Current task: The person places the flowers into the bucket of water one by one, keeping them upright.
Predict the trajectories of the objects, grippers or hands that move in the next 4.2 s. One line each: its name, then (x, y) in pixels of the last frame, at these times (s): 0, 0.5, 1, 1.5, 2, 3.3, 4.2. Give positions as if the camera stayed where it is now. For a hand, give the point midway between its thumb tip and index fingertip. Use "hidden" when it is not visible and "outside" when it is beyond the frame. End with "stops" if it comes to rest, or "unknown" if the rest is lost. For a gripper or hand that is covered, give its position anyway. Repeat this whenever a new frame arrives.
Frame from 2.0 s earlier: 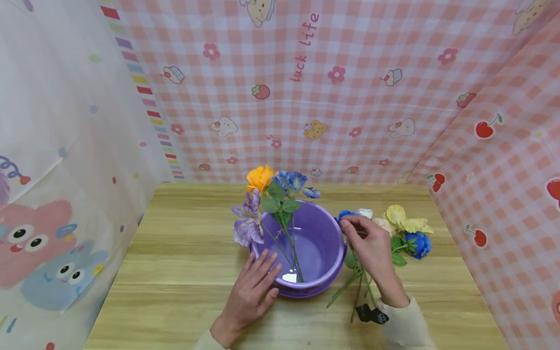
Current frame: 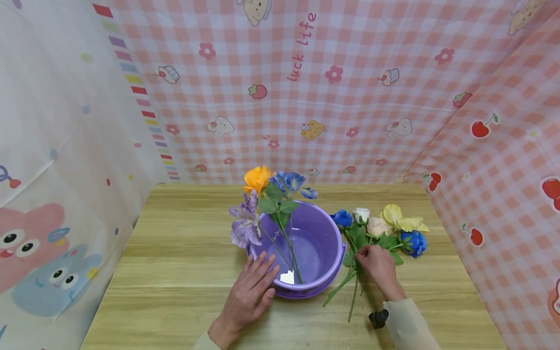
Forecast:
blue rose with leafy stem: (343, 219) (350, 202) (357, 188) (366, 175) (373, 164) (350, 141) (275, 179)
right hand: (354, 254) (361, 238) (366, 228) (368, 220) (368, 213) (341, 201) (296, 224)

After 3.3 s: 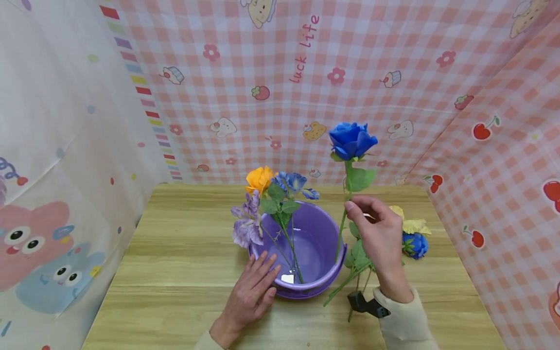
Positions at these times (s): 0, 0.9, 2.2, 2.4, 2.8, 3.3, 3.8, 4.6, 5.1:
blue rose with leafy stem: (352, 142) (277, 179) (258, 201) (260, 202) (267, 206) stops
right hand: (343, 202) (298, 224) (283, 234) (283, 235) (285, 234) (299, 229) (329, 228) (377, 230) (381, 236)

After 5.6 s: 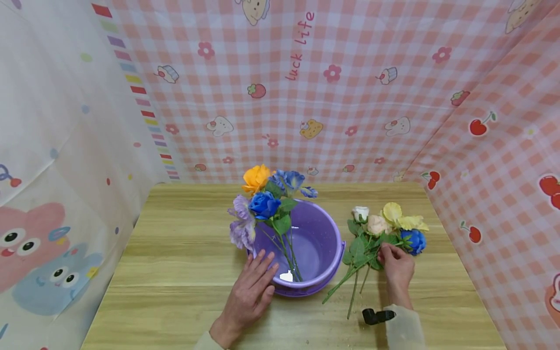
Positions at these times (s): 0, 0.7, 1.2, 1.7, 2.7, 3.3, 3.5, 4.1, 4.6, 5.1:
pale yellow flower with thin stem: (402, 219) (400, 220) (397, 217) (399, 209) (401, 183) (397, 168) (397, 163) (401, 156) (399, 144) (364, 142)
right hand: (378, 241) (370, 246) (372, 246) (378, 244) (380, 230) (374, 225) (374, 223) (372, 219) (370, 211) (346, 210)

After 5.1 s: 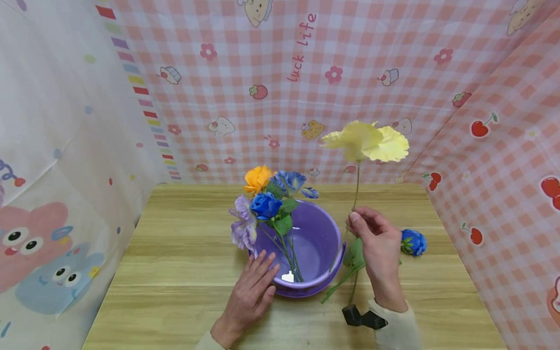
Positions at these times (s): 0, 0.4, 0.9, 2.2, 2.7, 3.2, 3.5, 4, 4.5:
pale yellow flower with thin stem: (365, 143) (334, 152) (320, 161) (310, 171) (327, 190) stops
right hand: (348, 211) (327, 215) (321, 220) (311, 225) (312, 225) (329, 223) (345, 224) (367, 229) (375, 240)

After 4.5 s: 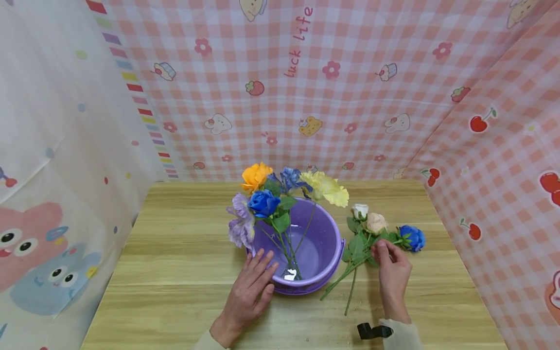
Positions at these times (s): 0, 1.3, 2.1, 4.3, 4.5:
blue rose with leafy stem: (411, 238) (411, 239) (411, 239) (463, 192) (468, 188)
right hand: (374, 237) (364, 250) (363, 252) (395, 221) (396, 219)

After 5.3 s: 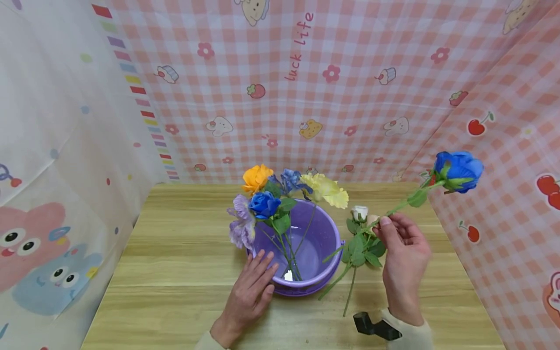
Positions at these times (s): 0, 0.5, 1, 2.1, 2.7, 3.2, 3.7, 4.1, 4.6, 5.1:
blue rose with leafy stem: (458, 172) (416, 166) (360, 167) (298, 169) (285, 172) (285, 178) stops
right hand: (378, 214) (347, 218) (318, 227) (290, 230) (286, 229) (286, 229) (292, 229) (302, 229) (325, 231) (344, 235)

